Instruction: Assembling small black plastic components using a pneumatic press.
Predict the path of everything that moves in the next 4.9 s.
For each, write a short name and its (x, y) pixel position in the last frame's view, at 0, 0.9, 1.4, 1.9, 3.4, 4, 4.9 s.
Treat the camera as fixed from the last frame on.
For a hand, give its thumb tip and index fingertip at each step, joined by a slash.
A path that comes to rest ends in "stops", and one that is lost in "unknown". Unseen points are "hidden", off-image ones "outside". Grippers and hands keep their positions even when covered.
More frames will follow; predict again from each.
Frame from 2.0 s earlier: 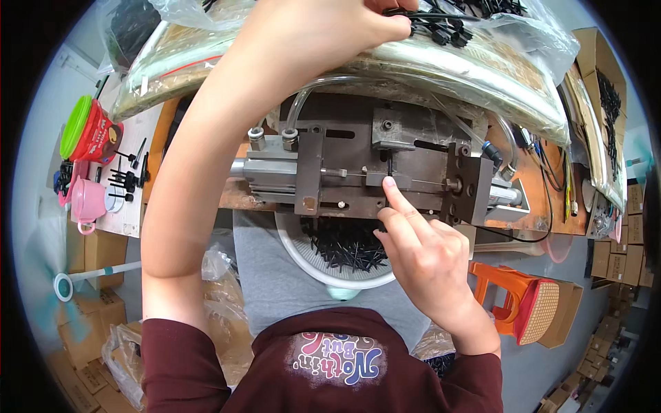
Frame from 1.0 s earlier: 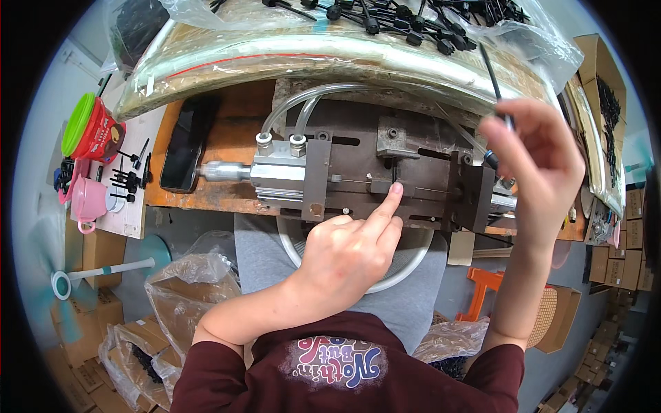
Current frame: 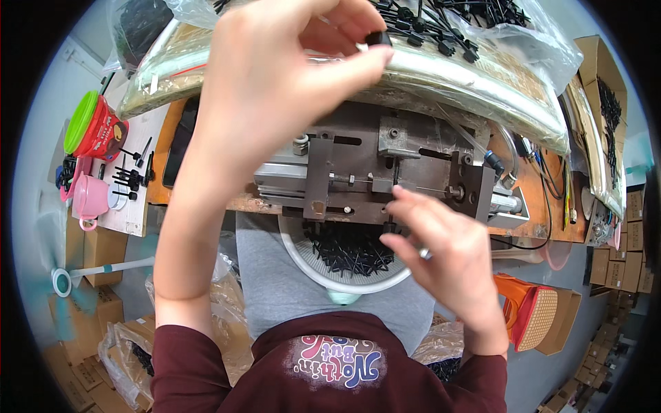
black plastic stem: (378, 41) (395, 172) hidden hidden hidden hidden hidden
bunch of black plastic stems: hidden (448, 37) (496, 72) (478, 149) (493, 213) (402, 207) hidden
left hand: (381, 53)/(375, 20) (384, 241)/(389, 225) (403, 237)/(395, 164) (386, 259)/(388, 235) (381, 246)/(390, 224) (330, 31)/(325, 1) (318, 209)/(347, 186)
right hand: (394, 237)/(398, 215) (445, 41)/(432, 25) (500, 87)/(490, 58) (494, 187)/(499, 160) (482, 251)/(497, 217) (398, 251)/(404, 235) (363, 283)/(369, 276)

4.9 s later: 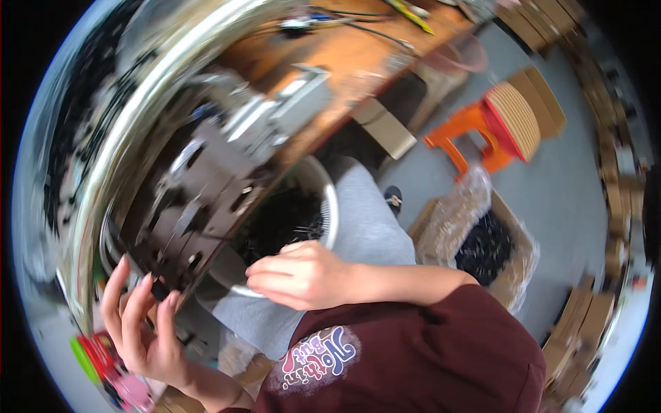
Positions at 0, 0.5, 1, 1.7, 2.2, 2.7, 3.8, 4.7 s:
black plastic stem: (155, 286) (140, 204) (254, 95) (297, 113) (252, 111) (191, 144) (193, 222) hidden
left hand: (157, 294)/(140, 277) (143, 223)/(138, 189) (231, 142)/(250, 111) (273, 156)/(295, 132) (232, 165)/(253, 137) (196, 208)/(205, 186) (238, 265)/(219, 255) (241, 245)/(226, 237)
right hand: (262, 289)/(256, 282) (288, 267)/(283, 259) (288, 260)/(277, 249) (285, 257)/(273, 244) (283, 252)/(278, 243) (290, 254)/(285, 248) (116, 126)/(106, 116) (120, 84)/(118, 77)

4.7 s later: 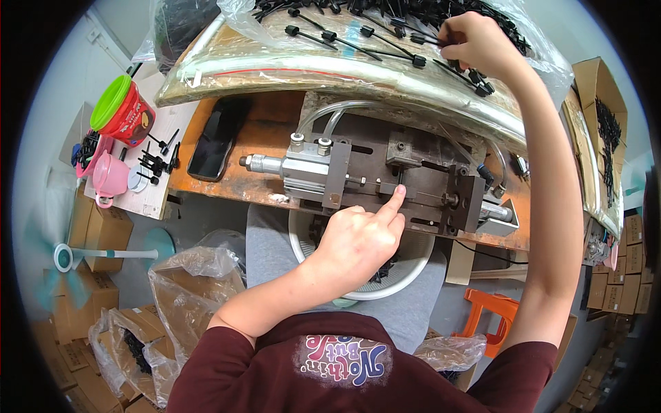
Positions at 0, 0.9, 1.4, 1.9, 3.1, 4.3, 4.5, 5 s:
bunch of black plastic stems: (446, 39) (480, 173) (477, 241) (446, 239) (511, 223) (399, 196) (399, 198) hidden
black plastic stem: hidden (412, 226) (399, 185) (398, 202) hidden hidden hidden hidden
black plastic stem: hidden hidden hidden (421, 217) (400, 193) hidden hidden hidden
left hand: (386, 237)/(391, 224) (390, 273)/(402, 243) (389, 240)/(392, 224) (400, 264)/(417, 239) (391, 255)/(394, 235) (340, 300)/(343, 289) (343, 283)/(345, 274) (398, 213)/(398, 197)
right hand: (446, 51)/(447, 44) (477, 166)/(467, 157) (469, 216)/(476, 192) (441, 230)/(447, 206) (509, 217)/(506, 187) (399, 238)/(401, 221) (403, 237)/(405, 222) (413, 305)/(416, 300)

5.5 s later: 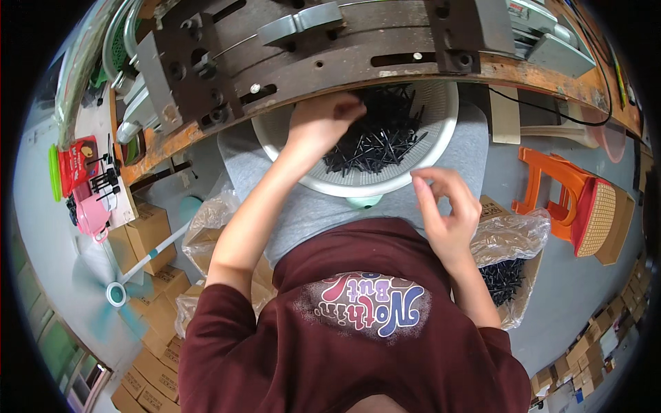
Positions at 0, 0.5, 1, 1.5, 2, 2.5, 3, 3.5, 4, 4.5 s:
black plastic stem: hidden (359, 216) (344, 233) hidden hidden hidden hidden hidden hidden hidden
bunch of black plastic stems: hidden hidden hidden hidden hidden hidden (421, 18) (479, 104) (359, 122) (323, 107)
black plastic stem: hidden hidden hidden hidden hidden hidden (283, 56) (314, 21) hidden hidden
left hand: (361, 113)/(357, 105) (351, 223)/(371, 234) (332, 231)/(357, 262) (343, 206)/(340, 169) (358, 236)/(368, 185) (269, 169)/(197, 114) (318, 151)/(289, 107) (337, 125)/(327, 89) (366, 169)/(370, 78) (295, 116)/(337, 120)
right hand: (416, 182)/(419, 170) (373, 182)/(355, 175) (360, 177)/(354, 182) unknown

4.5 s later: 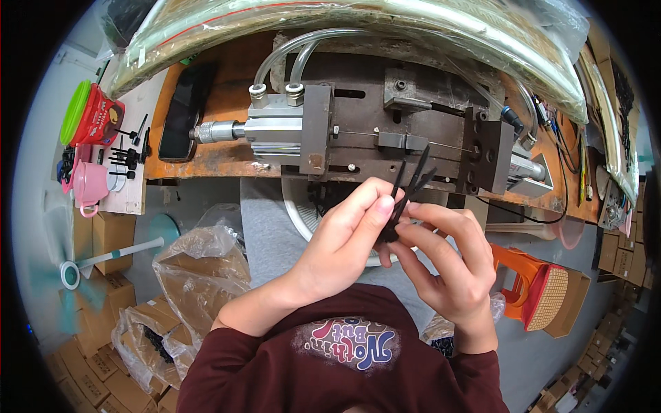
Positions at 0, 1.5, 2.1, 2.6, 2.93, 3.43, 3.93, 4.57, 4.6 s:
bunch of black plastic stems: (403, 198) (331, 195) (365, 203) (350, 201) (377, 168) (395, 140) (407, 131) hidden hidden
black plastic stem: hidden hidden (402, 194) (404, 157) (405, 140) hidden hidden hidden hidden
bunch of black plastic stems: hidden hidden hidden hidden hidden outside outside (444, 121) (450, 124)
left hand: (386, 197)/(404, 207) (266, 187)/(368, 203) (384, 227)/(391, 173) (374, 255)/(369, 158) (332, 243)/(351, 177) (396, 218)/(394, 195) (398, 202)/(401, 188) (408, 228)/(396, 138) (405, 234)/(407, 166)
right hand: (398, 247)/(409, 225) (399, 200)/(409, 185) (400, 243)/(409, 216) (417, 200)/(419, 191) (406, 205)/(416, 190) outside outside (455, 121)/(453, 84) (449, 148)/(447, 111)

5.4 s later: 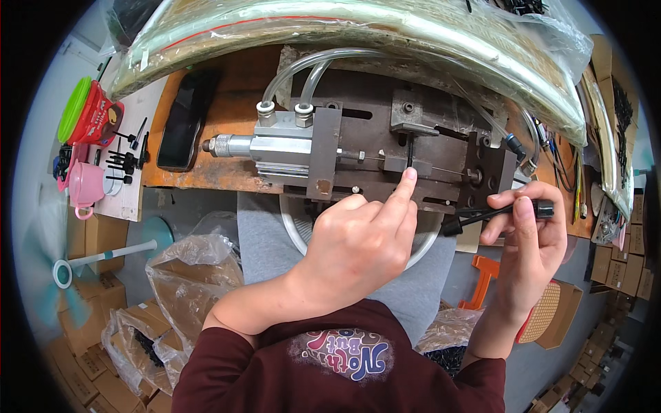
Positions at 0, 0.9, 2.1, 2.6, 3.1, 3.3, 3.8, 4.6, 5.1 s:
bunch of black plastic stems: (496, 214) (524, 204) (406, 162) hidden hidden hidden hidden hidden hidden
black plastic stem: hidden hidden outside (405, 144) (399, 160) (409, 163) (409, 154) hidden hidden
bunch of black plastic stems: hidden hidden hidden hidden (459, 5) (457, 17) (465, 4) (450, 226) (462, 228)
black plastic stem: hidden hidden hidden hidden hidden hidden hidden (416, 197) (400, 195)
left hand: (396, 228)/(400, 205) (396, 226)/(401, 205) outside (388, 243)/(394, 213) (395, 237)/(398, 217) (396, 231)/(400, 215) (396, 226)/(401, 206) (408, 266)/(420, 231) (394, 249)/(409, 224)
right hand: (521, 198)/(519, 188) (556, 236)/(533, 175) (408, 217)/(420, 191) outside (460, 19)/(448, 3) (462, 22)/outside (485, 21)/(473, 2) (423, 260)/(417, 233) (434, 246)/(425, 222)

